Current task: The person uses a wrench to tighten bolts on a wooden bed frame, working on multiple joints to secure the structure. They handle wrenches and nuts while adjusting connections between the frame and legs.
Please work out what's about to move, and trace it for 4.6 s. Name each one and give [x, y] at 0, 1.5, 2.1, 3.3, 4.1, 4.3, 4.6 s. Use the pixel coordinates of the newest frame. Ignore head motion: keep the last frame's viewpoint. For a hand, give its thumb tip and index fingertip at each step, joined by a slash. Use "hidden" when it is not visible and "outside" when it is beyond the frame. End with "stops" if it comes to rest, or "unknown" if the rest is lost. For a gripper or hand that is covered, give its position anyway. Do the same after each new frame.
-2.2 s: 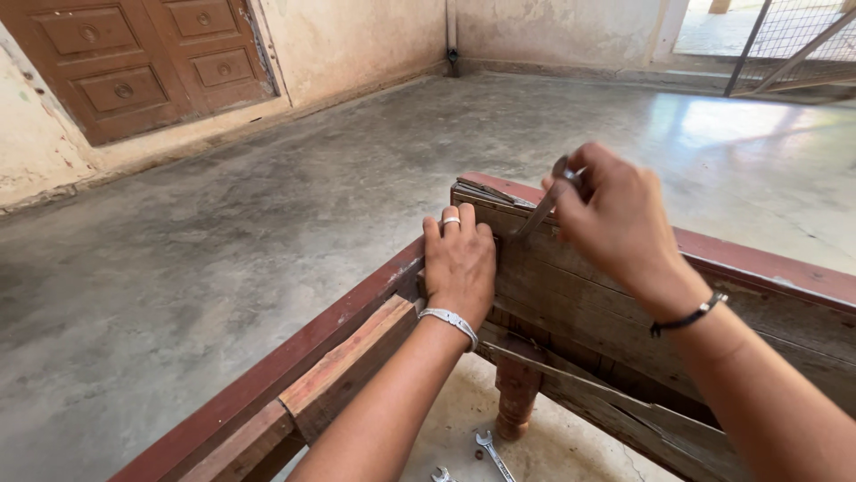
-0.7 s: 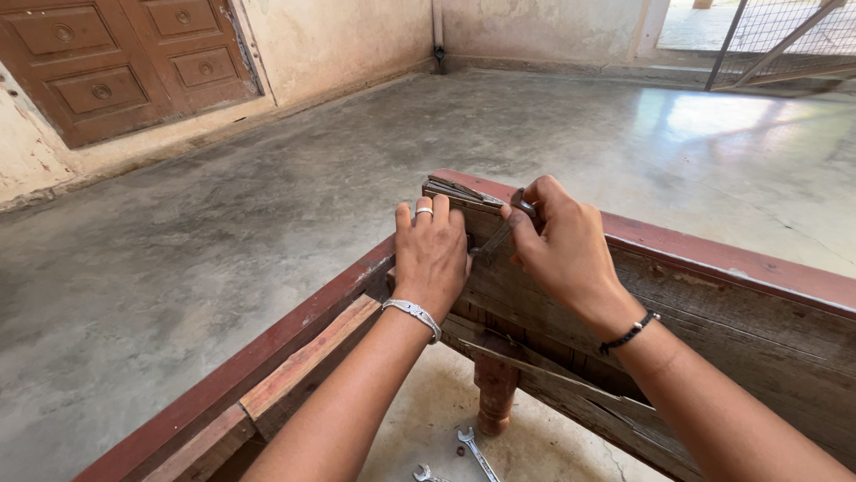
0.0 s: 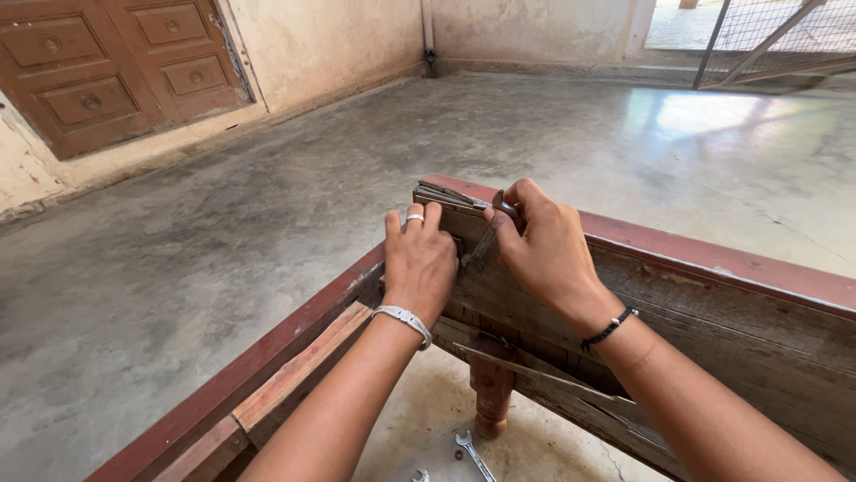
left hand: [442, 248]/[438, 248] [455, 246]/[421, 225] [451, 234]/[423, 220] [459, 257]/[426, 226] [450, 247]/[425, 223] [454, 243]/[424, 225] [445, 235]/[425, 219]

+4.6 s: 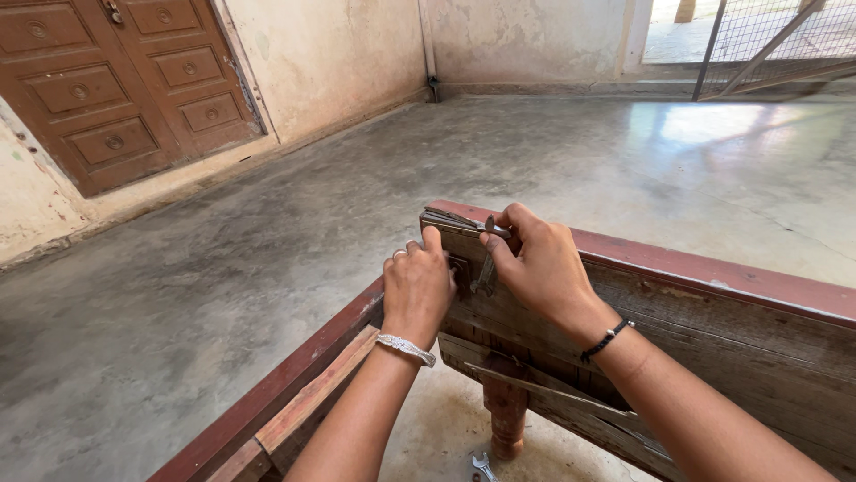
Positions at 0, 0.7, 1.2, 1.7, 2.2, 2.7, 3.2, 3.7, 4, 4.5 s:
left hand: [449, 257]/[429, 242] [450, 256]/[429, 244] [454, 279]/[431, 253] [451, 251]/[430, 246] [459, 287]/[436, 255] [455, 275]/[434, 251] [450, 287]/[436, 275] [457, 287]/[437, 262] [459, 281]/[437, 262] [443, 277]/[440, 265]

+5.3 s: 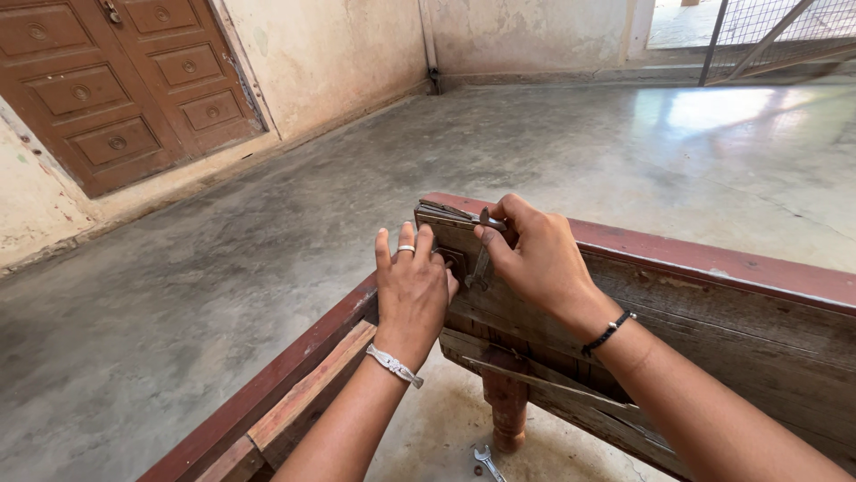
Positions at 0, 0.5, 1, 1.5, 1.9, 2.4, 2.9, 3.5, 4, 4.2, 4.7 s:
steel open-ended wrench: [481, 254] [480, 254] [478, 257] [478, 266] [475, 267] [477, 266] [474, 268] [464, 362] [442, 418] [447, 409] [459, 320]
left hand: [450, 273]/[432, 259] [451, 274]/[434, 265] [447, 272]/[437, 260] [454, 284]/[438, 259] [444, 271]/[435, 262] [451, 279]/[433, 255] [447, 281]/[432, 273] [453, 454]/[452, 443] outside outside/[471, 481] [480, 381]/[474, 374]
right hand: [480, 228]/[493, 223] [480, 229]/[493, 223] [477, 229]/[490, 223] [465, 248]/[477, 231] [466, 247]/[478, 231] [467, 247]/[481, 235] [469, 249]/[480, 233] [465, 371]/[470, 361] [445, 430]/[450, 419] [444, 411]/[456, 407] [456, 311]/[463, 301]

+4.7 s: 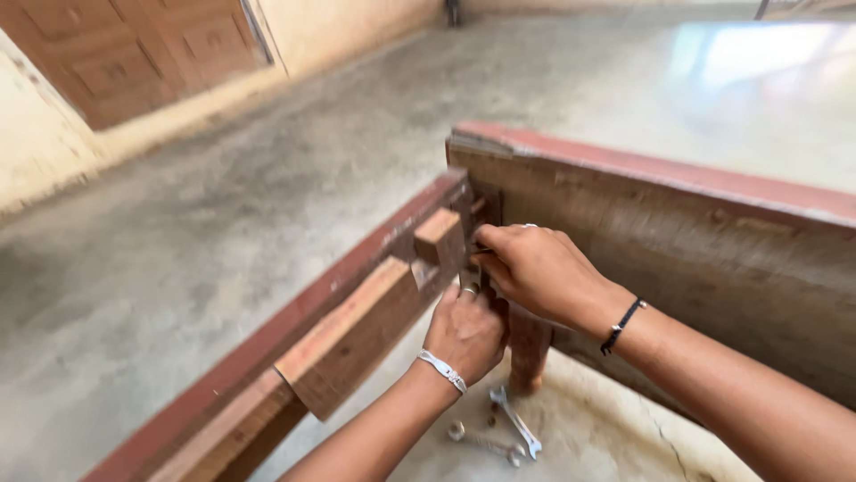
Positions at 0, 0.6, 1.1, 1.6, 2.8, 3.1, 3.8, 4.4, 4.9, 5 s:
steel open-ended wrench: [481, 269] [524, 211] [519, 215] [520, 219] [492, 357] [490, 392] [519, 256] [534, 199] [526, 214] [528, 214]
left hand: [497, 332]/[490, 325] [490, 194]/[469, 180] [490, 202]/[473, 194] [497, 212]/[467, 181] [470, 418]/[461, 394] [475, 428]/[462, 403] [488, 289]/[493, 281] [488, 210]/[479, 206] [500, 207]/[493, 214] [495, 209]/[490, 215]
right hand: [479, 259]/[486, 248] [523, 185]/[533, 177] [519, 188]/[527, 180] [522, 192]/[532, 185] [483, 350]/[491, 344] [491, 400]/[501, 393] [518, 228]/[528, 222] [525, 182]/[535, 177] [523, 189]/[532, 181] [523, 189]/[532, 182]

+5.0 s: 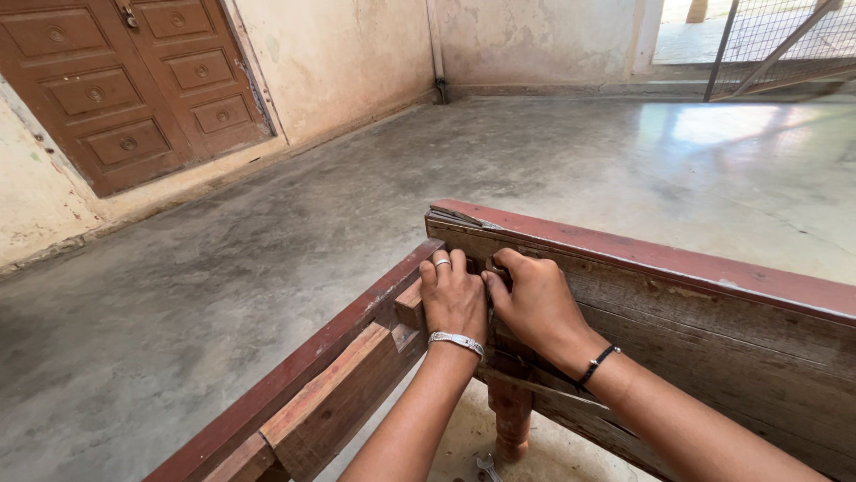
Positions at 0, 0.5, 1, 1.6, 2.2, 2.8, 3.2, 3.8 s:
steel open-ended wrench: [491, 295] [490, 298] [492, 305] [495, 304] [500, 314] [486, 402] [476, 472] outside
shiny chrome wrench: [490, 471] [490, 471] [490, 471] [490, 471] [490, 471] [490, 471] [490, 471] outside
left hand: [467, 286]/[463, 291] [463, 288]/[459, 290] [463, 285]/[458, 287] [456, 287]/[450, 285] [453, 289]/[448, 287] [460, 410]/[454, 398] outside/[440, 479] outside
right hand: [486, 273]/[494, 266] [487, 272]/[495, 265] [489, 276]/[496, 269] [489, 279]/[498, 271] [496, 289]/[502, 280] [481, 383]/[486, 375] [484, 477]/[495, 470] outside/[519, 481]

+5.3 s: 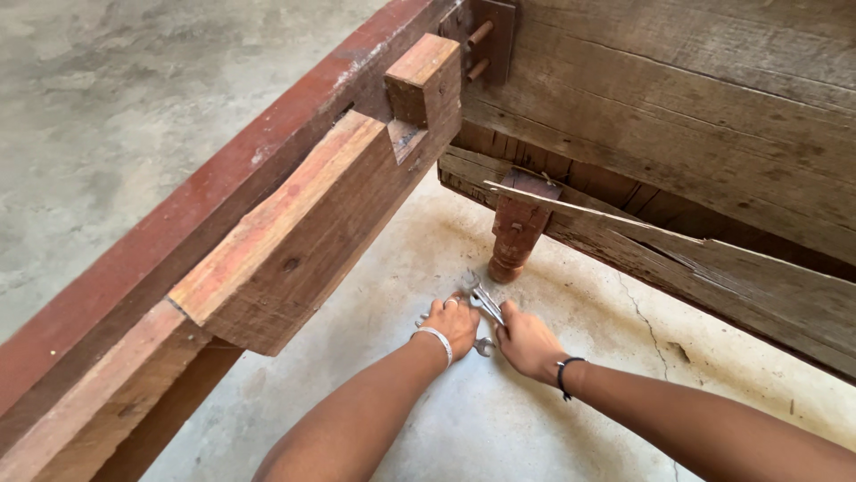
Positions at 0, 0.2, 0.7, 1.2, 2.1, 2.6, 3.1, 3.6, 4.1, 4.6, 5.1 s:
steel open-ended wrench: [490, 304] [490, 314] [585, 343] outside outside hidden hidden outside outside hidden hidden
shiny chrome wrench: [486, 309] [484, 318] [577, 349] outside outside hidden hidden outside outside outside outside
dull silver wrench: [473, 343] [469, 339] [585, 360] outside hidden hidden hidden outside outside outside outside
left hand: [466, 327]/[465, 320] [459, 349]/[457, 346] [564, 326]/[581, 334] outside unknown
right hand: [499, 326]/[505, 322] [492, 326]/[498, 337] [589, 362]/[572, 357] outside outside unknown

